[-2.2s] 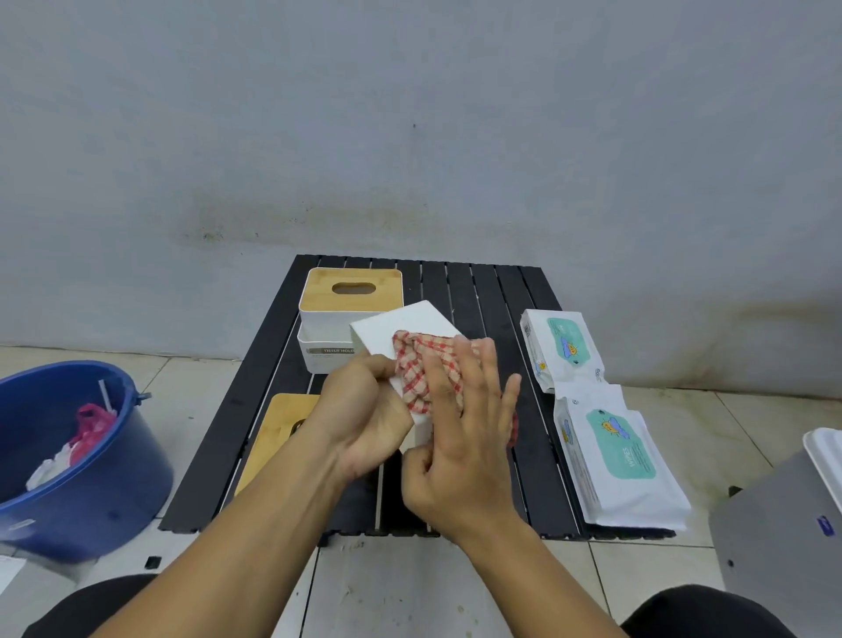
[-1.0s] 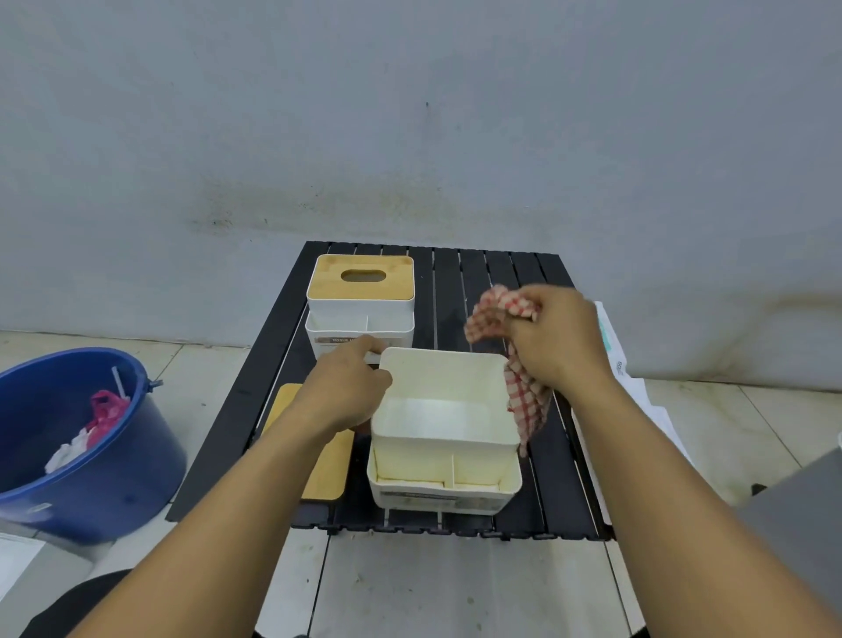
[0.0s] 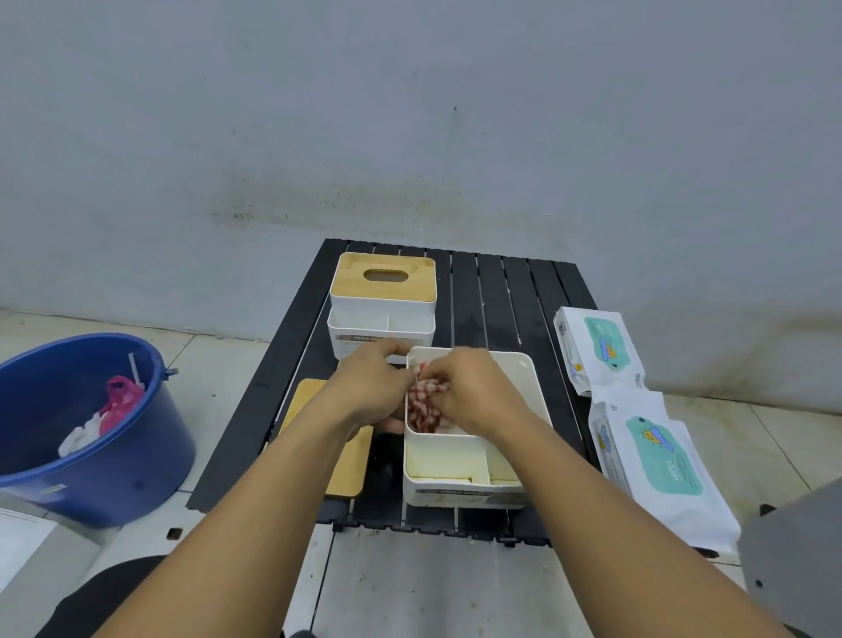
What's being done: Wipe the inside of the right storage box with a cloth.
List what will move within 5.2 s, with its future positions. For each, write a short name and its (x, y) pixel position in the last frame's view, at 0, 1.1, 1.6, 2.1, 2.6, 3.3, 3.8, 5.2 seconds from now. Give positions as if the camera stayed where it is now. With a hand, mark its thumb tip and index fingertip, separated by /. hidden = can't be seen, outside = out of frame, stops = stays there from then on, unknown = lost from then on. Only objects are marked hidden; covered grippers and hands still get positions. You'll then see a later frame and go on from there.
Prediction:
white plastic storage box: (474, 429) (476, 429) (473, 426) (467, 427) (473, 444) (491, 422) (492, 420) (484, 427)
red checkered cloth: (425, 401) (421, 410) (464, 382) (473, 370) (449, 426) (447, 438) (461, 359) (447, 362)
left hand: (414, 366)/(419, 348) (411, 368)/(420, 343) (414, 368)/(420, 343) (416, 378)/(422, 336) (409, 364)/(424, 354) (443, 379)/(437, 330) (437, 379)/(433, 334) (438, 389)/(428, 322)
right hand: (431, 397)/(419, 378) (431, 408)/(428, 405) (478, 373)/(487, 352) (481, 368)/(486, 341) (469, 431)/(468, 408) (461, 443)/(459, 446) (474, 360)/(480, 343) (472, 368)/(471, 368)

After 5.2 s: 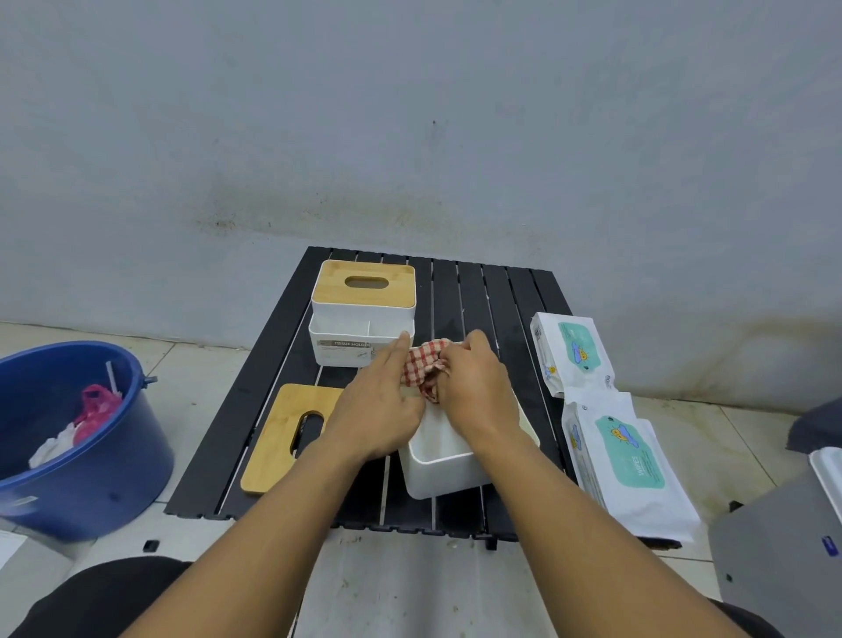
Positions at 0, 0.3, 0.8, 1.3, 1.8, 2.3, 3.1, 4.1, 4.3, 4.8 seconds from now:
white plastic storage box: (460, 428) (462, 420) (452, 427) (453, 419) (456, 420) (453, 415) (461, 426) (458, 448) (449, 447) (456, 446)
red checkered cloth: (425, 366) (415, 386) (418, 421) (411, 421) (413, 409) (415, 417) (443, 391) (434, 448) (435, 447) (451, 381)
left hand: (416, 391)/(406, 327) (412, 395)/(410, 337) (379, 371)/(398, 361) (387, 386)/(388, 374) (397, 378)/(400, 369) (391, 384)/(396, 355) (402, 382)/(415, 357) (431, 392)/(432, 350) (426, 390)/(430, 342) (440, 390)/(430, 350)
right hand: (449, 371)/(448, 371) (417, 412)/(412, 407) (439, 410)/(435, 408) (437, 420)/(431, 415) (435, 395)/(423, 393) (430, 423)/(429, 423) (467, 380)/(470, 379) (445, 412)/(435, 408) (454, 409)/(449, 407) (475, 380)/(476, 366)

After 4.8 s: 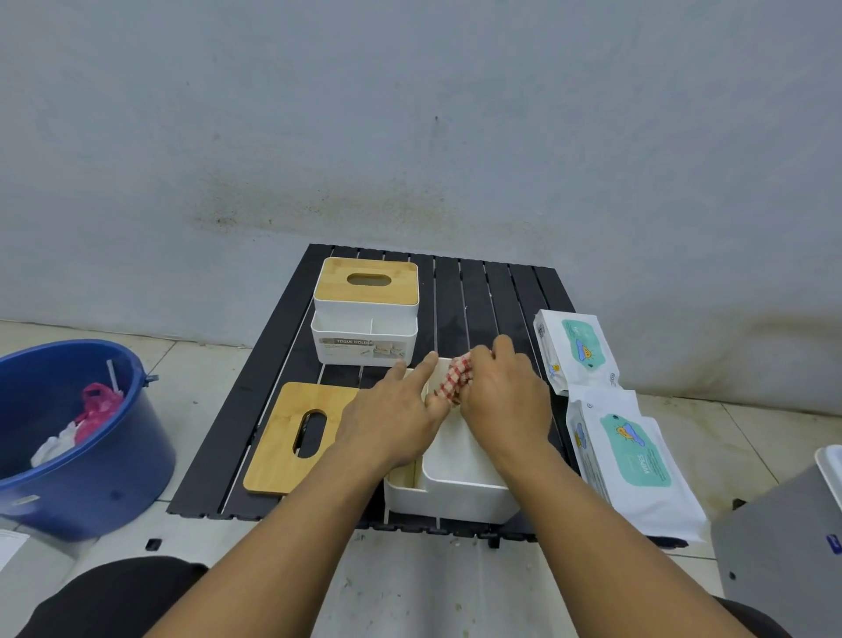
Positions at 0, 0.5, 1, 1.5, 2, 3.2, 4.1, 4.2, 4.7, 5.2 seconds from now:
white plastic storage box: (460, 445) (465, 441) (465, 437) (470, 450) (451, 399) (454, 391) (454, 392) (455, 392) (454, 389) (447, 386)
red checkered cloth: (455, 379) (443, 459) (447, 456) (459, 399) (496, 367) (452, 419) (456, 421) (456, 423) (461, 422) (513, 378)
left hand: (444, 388)/(434, 348) (433, 392)/(435, 347) (434, 389)/(432, 345) (433, 376)/(409, 390) (397, 379)/(400, 350) (390, 376)/(408, 369) (396, 372)/(406, 336) (398, 372)/(407, 338) (400, 371)/(405, 340) (395, 367)/(395, 339)
right hand: (479, 378)/(480, 364) (465, 475)/(460, 473) (468, 469)/(451, 462) (480, 391)/(465, 384) (509, 368)/(502, 333) (421, 456)/(402, 438) (483, 453)/(472, 437) (480, 454)/(475, 440) (488, 451)/(474, 445) (525, 376)/(514, 369)

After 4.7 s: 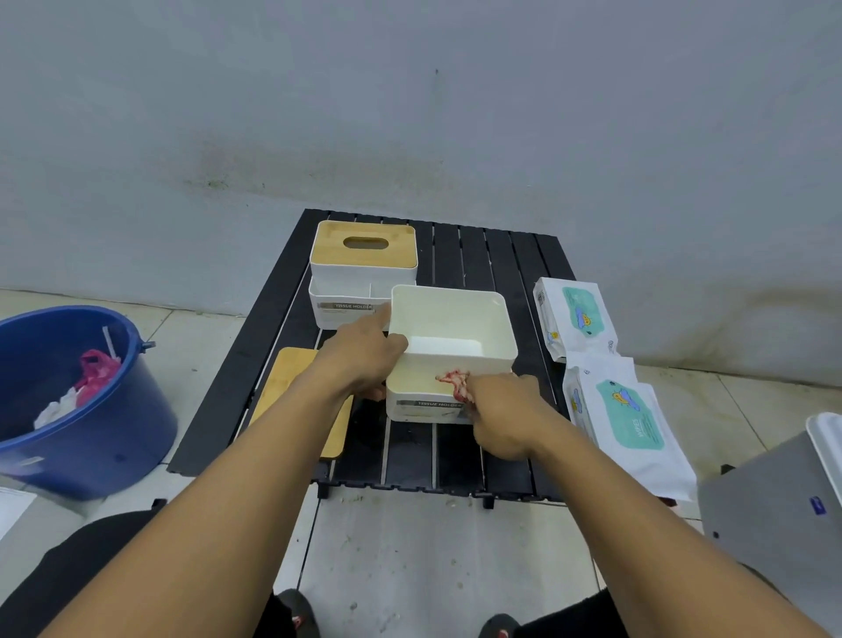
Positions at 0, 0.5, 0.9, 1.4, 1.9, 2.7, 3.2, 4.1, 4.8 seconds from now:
white plastic storage box: (451, 354) (430, 362) (435, 369) (432, 363) (436, 362) (447, 352) (456, 350) stops
red checkered cloth: (458, 387) (511, 342) (357, 456) (479, 429) (425, 420) (433, 436) (382, 430) (451, 418) (546, 357)
left hand: (397, 336)/(402, 305) (392, 332)/(392, 304) (394, 336)/(399, 305) (391, 335)/(388, 300) (390, 340)/(390, 314) (393, 323)/(394, 311) (403, 321)/(394, 292) (393, 321)/(383, 288) (370, 386)/(304, 340)
right hand: (485, 414)/(471, 408) (523, 340)/(512, 333) (399, 463)/(384, 455) (505, 428)/(500, 422) (461, 443)/(450, 418) (482, 478)/(431, 428) (378, 458)/(398, 440) (461, 433)/(454, 417) (540, 373)/(548, 374)

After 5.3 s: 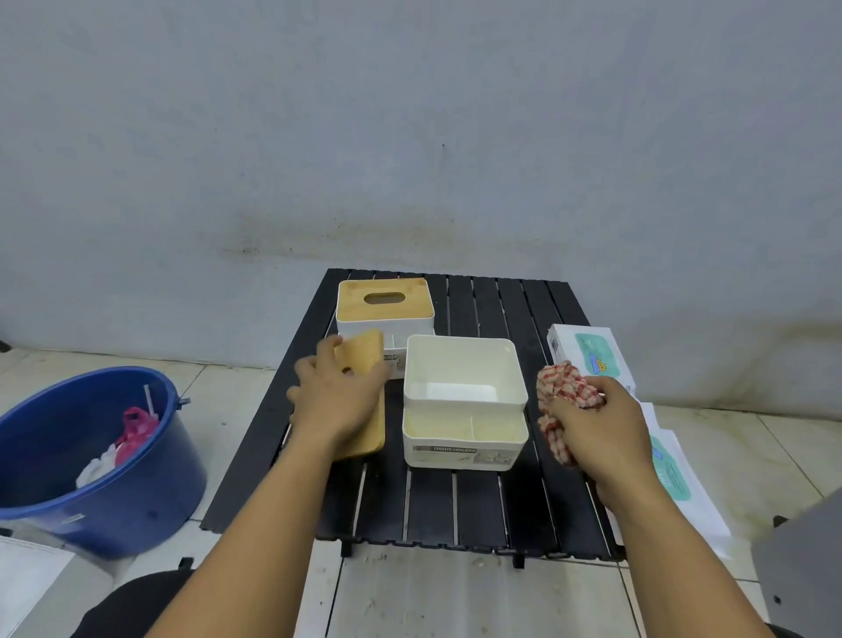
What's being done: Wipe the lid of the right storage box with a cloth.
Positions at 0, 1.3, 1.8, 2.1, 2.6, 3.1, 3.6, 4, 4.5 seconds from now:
red checkered cloth: (563, 401) (454, 383) (476, 350) (473, 342) (461, 388) (487, 359) (494, 356) (464, 350) (414, 388)
slotted bamboo lid: (353, 395) (408, 346) (445, 373) (458, 385) (398, 349) (439, 378) (437, 379) (447, 394) (398, 371)
left hand: (386, 361)/(343, 337) (381, 307)/(416, 303) (433, 335)/(456, 315) (451, 342)/(466, 322) (358, 314)/(402, 310) (429, 304)/(417, 296) (382, 308)/(456, 311) (408, 315)/(479, 322) (361, 305)/(438, 315)
right hand: (555, 390)/(565, 387) (451, 343)/(448, 345) (472, 298)/(470, 313) (473, 285)/(469, 294) (458, 342)/(454, 354) (466, 315)/(464, 305) (491, 300)/(504, 315) (455, 292)/(453, 317) (389, 337)/(394, 341)

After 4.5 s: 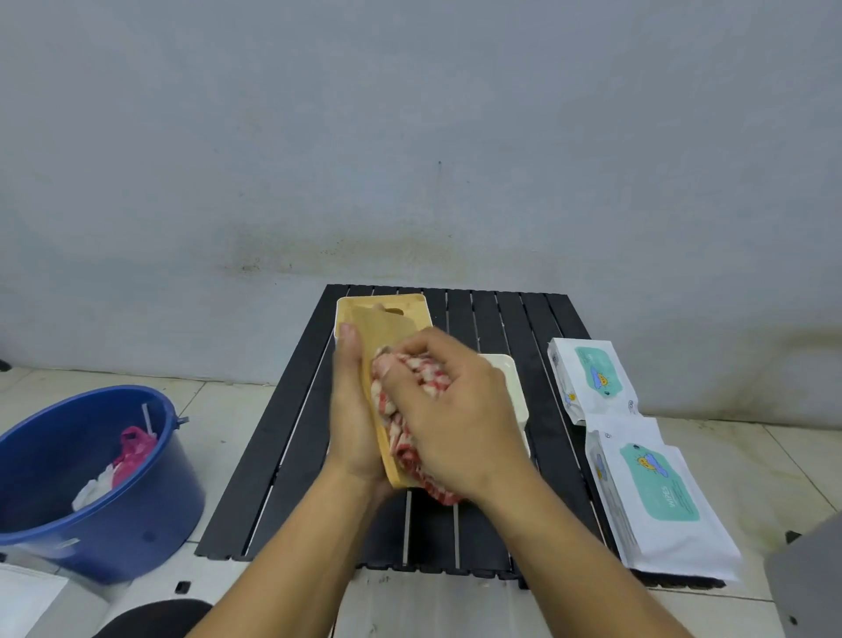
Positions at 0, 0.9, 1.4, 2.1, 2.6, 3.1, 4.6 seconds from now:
red checkered cloth: (410, 410) (484, 386) (410, 445) (555, 358) (466, 326) (466, 332) (510, 359)
slotted bamboo lid: (392, 395) (454, 423) (384, 381) (482, 423) (436, 381) (434, 377) (413, 359)
left hand: (356, 325)/(433, 335) (415, 344)/(489, 353) (341, 317)/(410, 332) (478, 400)/(482, 394) (435, 385)/(460, 364) (445, 388)/(464, 399) (386, 342)/(432, 350)
right hand: (384, 358)/(389, 362) (475, 328)/(483, 344) (390, 387)/(394, 395) (589, 309)/(550, 317) (433, 317)/(447, 297) (440, 321)/(453, 291) (486, 360)/(472, 338)

